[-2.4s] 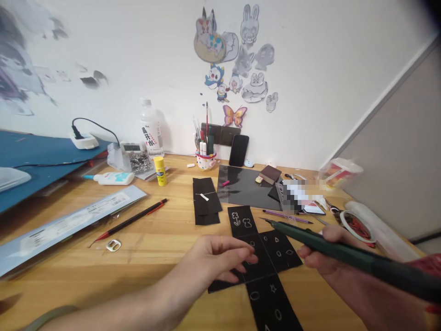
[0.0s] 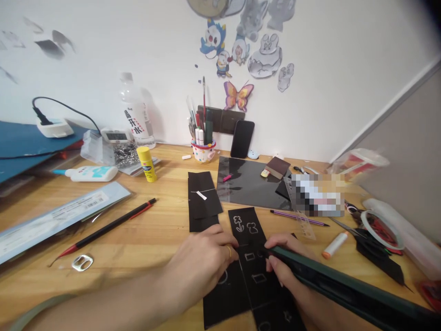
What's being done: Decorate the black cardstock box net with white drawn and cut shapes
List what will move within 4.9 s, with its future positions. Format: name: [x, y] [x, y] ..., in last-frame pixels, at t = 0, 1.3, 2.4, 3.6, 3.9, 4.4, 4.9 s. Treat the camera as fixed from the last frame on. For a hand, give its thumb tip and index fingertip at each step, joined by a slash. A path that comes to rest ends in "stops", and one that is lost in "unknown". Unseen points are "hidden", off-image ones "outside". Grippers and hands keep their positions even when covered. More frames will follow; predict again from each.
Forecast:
dark green utility knife: [338, 287] [299, 297] [306, 299] [342, 242] [326, 242] [322, 237] [324, 239]
left hand: [234, 255]/[238, 266] [224, 257]/[243, 261] [226, 258]/[242, 260] [230, 256]/[245, 264] [231, 256]/[245, 263] [230, 258]/[246, 262] [229, 255]/[247, 260]
right hand: [272, 255]/[267, 250] [266, 267]/[264, 267] [271, 273]/[269, 272] [274, 245]/[266, 239] [265, 247]/[258, 243] [267, 248]/[261, 244] [266, 253]/[260, 250]

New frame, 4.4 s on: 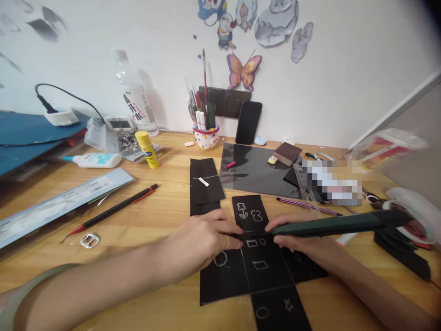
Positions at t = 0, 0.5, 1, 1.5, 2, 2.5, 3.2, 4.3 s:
dark green utility knife: [334, 225] [337, 227] [339, 229] [340, 230] [344, 229] [346, 229] [345, 228] [359, 290]
right hand: [270, 235]/[264, 231] [269, 240]/[263, 236] [268, 242]/[263, 238] [270, 242]/[264, 239] [271, 241]/[266, 238] [274, 241]/[269, 237] [277, 239]/[272, 238] [277, 241]/[275, 241]

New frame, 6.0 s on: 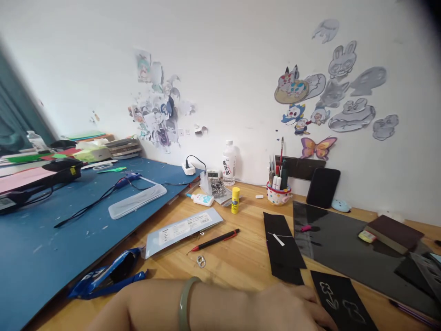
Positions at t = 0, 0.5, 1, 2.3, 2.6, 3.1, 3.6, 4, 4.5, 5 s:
black cardstock box net with white shapes: [345, 311] outside outside outside outside outside outside outside outside outside

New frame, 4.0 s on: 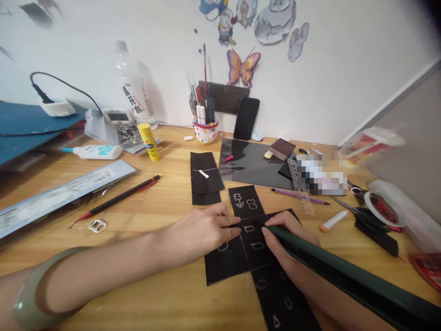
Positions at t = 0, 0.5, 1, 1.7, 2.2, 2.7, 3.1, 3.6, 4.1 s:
dark green utility knife: [341, 273] [340, 272] [350, 257] [350, 270] [350, 270] [352, 269] [351, 268] [353, 267] [395, 226]
left hand: [231, 233]/[243, 230] [229, 234]/[242, 231] [229, 239]/[248, 235] [228, 243]/[246, 235] [227, 243]/[245, 235] [228, 242]/[245, 235] [227, 243]/[245, 236] [227, 243]/[246, 235] [236, 253]/[247, 243]
right hand: [267, 228]/[268, 232] [269, 229]/[270, 233] [270, 222]/[271, 227] [270, 225]/[273, 231] [272, 226]/[273, 232] [271, 227]/[276, 234] [273, 228]/[276, 233] [273, 228]/[276, 234] [304, 205]/[304, 198]

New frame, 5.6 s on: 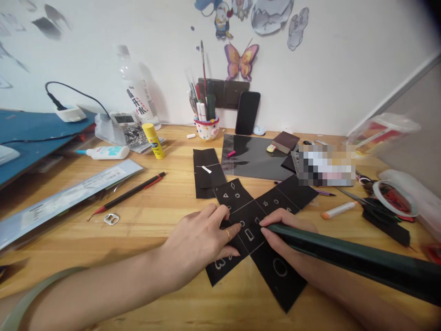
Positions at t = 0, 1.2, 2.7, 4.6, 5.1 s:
dark green utility knife: [345, 256] [336, 267] [345, 272] [373, 320] [373, 320]
black cardstock box net with white shapes: [253, 228] [252, 228] [253, 228] [286, 209] [273, 211]
left hand: [239, 250]/[240, 227] [239, 252]/[239, 225] [238, 252]/[238, 225] [242, 210]/[223, 152] [255, 245]/[269, 217]
right hand: [266, 228]/[263, 230] [265, 231]/[262, 235] [272, 237]/[269, 242] unknown

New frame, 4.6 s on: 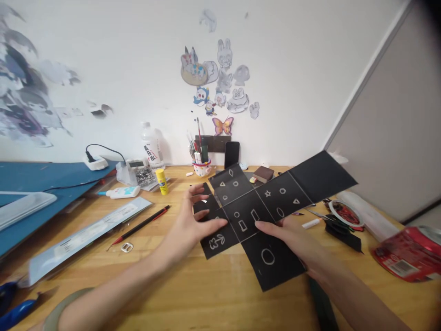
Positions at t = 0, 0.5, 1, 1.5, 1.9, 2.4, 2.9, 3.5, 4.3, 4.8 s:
dark green utility knife: [320, 298] [320, 298] [320, 298] [320, 298] [320, 298] [320, 298] [320, 298] [320, 298] [320, 298] [316, 289]
black cardstock box net with white shapes: [248, 219] [244, 223] [244, 225] [243, 229] [246, 227] [247, 222] [251, 239] [248, 239] [241, 226] [241, 245]
left hand: [224, 222]/[212, 188] [232, 242]/[242, 227] [238, 239]/[244, 222] [237, 243]/[244, 229] [239, 242]/[247, 221] [241, 232]/[244, 220] [229, 226]/[231, 228] [222, 224]/[229, 227] [233, 224]/[224, 224] [225, 235]/[223, 242]

